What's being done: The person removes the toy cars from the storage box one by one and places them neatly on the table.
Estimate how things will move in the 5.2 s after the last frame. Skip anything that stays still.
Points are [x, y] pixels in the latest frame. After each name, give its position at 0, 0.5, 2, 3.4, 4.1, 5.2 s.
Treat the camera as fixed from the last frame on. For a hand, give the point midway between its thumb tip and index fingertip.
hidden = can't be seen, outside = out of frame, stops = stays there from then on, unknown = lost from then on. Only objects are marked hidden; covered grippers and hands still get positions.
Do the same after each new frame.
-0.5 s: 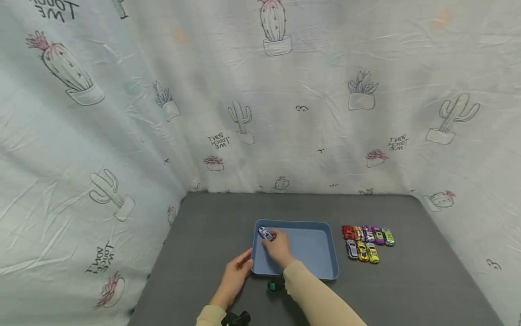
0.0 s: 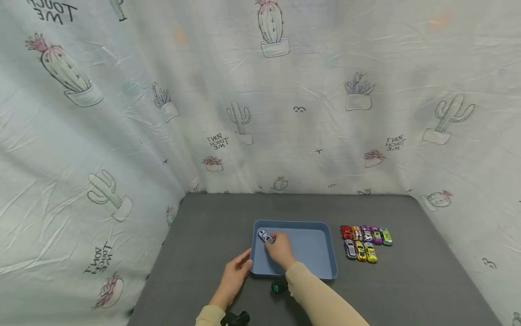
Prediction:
white and blue toy car: [265, 236] [274, 239] [330, 234] [384, 248] [382, 250] [380, 251]
right hand: [265, 243] [272, 245] [330, 240] [386, 255] [385, 258] [386, 259]

